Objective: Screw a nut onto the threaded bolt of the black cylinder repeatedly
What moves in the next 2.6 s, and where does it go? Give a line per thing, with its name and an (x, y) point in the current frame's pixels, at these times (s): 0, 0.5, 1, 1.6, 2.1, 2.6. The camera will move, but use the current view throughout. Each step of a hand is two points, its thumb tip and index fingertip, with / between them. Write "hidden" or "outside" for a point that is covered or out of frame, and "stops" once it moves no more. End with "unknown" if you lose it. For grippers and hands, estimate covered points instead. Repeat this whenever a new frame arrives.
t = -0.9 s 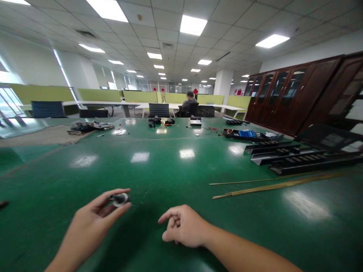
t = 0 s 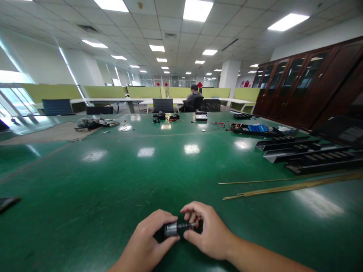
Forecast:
black and silver cylinder with threaded bolt: (173, 229) (175, 235) (175, 237) (171, 234) (168, 231) (167, 229)
small dark metal nut: (184, 226) (184, 233) (184, 234) (186, 230) (187, 226) (188, 224)
left hand: (174, 235)/(176, 222) (176, 240)/(181, 226) (176, 243)/(180, 229) (171, 238)/(176, 225) (169, 235)/(173, 222) (168, 232)/(171, 219)
right hand: (189, 236)/(182, 217) (184, 241)/(183, 234) (184, 242)/(185, 237) (186, 238)/(187, 235) (188, 233)/(188, 230) (188, 230)/(190, 228)

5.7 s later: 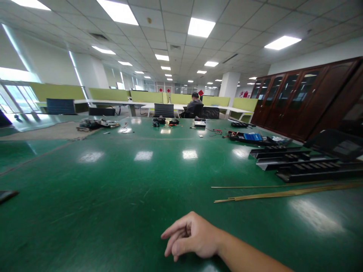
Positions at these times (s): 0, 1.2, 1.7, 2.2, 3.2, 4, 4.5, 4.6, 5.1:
black and silver cylinder with threaded bolt: hidden hidden hidden (119, 197) (165, 230) stops
right hand: (171, 256)/(162, 240) (173, 264)/(163, 244) (174, 265)/(163, 244) (175, 223)/(173, 206) (178, 238)/(174, 225) (175, 237)/(174, 235) stops

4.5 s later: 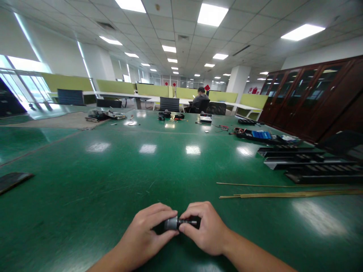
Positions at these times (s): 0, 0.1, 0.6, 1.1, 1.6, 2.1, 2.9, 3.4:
black and silver cylinder with threaded bolt: (173, 224) (173, 224) (172, 223) (171, 221) (170, 218) (169, 217) (166, 213) (165, 211)
small dark metal nut: (181, 221) (182, 222) (181, 222) (182, 219) (183, 217) (184, 215) (186, 211) (186, 209)
left hand: (173, 229)/(178, 215) (173, 229)/(178, 215) (173, 228)/(178, 215) (172, 225)/(176, 212) (172, 223)/(175, 210) (170, 222)/(174, 209) (168, 219)/(171, 205) (167, 216)/(169, 203)
right hand: (181, 228)/(180, 227) (182, 228)/(180, 227) (182, 227)/(180, 225) (183, 225)/(181, 223) (184, 222)/(181, 220) (184, 221)/(184, 220) (185, 216)/(185, 215) (187, 214)/(186, 212)

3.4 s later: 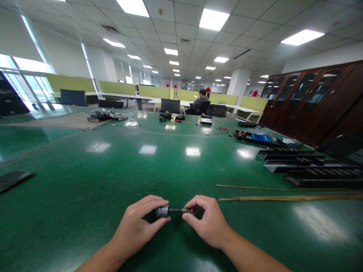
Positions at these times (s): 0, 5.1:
right hand: (186, 215)/(185, 213) (179, 225)/(177, 213)

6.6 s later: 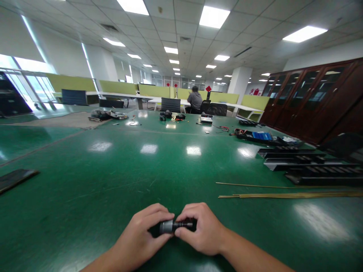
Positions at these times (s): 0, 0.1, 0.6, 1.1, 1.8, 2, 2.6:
black and silver cylinder with threaded bolt: (169, 227) (169, 226) (168, 226) (167, 225) (166, 222) (165, 221) (163, 218)
small dark metal nut: (178, 224) (177, 224) (178, 223) (178, 222) (179, 220) (179, 218) (181, 217)
left hand: (169, 231)/(176, 220) (169, 231)/(176, 220) (168, 230)/(175, 218) (168, 227)/(175, 217) (165, 225)/(173, 214) (164, 224)/(172, 212) (162, 221)/(171, 210)
right hand: (176, 234)/(175, 228) (176, 233)/(175, 227) (177, 231)/(175, 227) (177, 231)/(176, 226) (179, 226)/(178, 225) (179, 225)/(178, 224) (181, 224)/(179, 222)

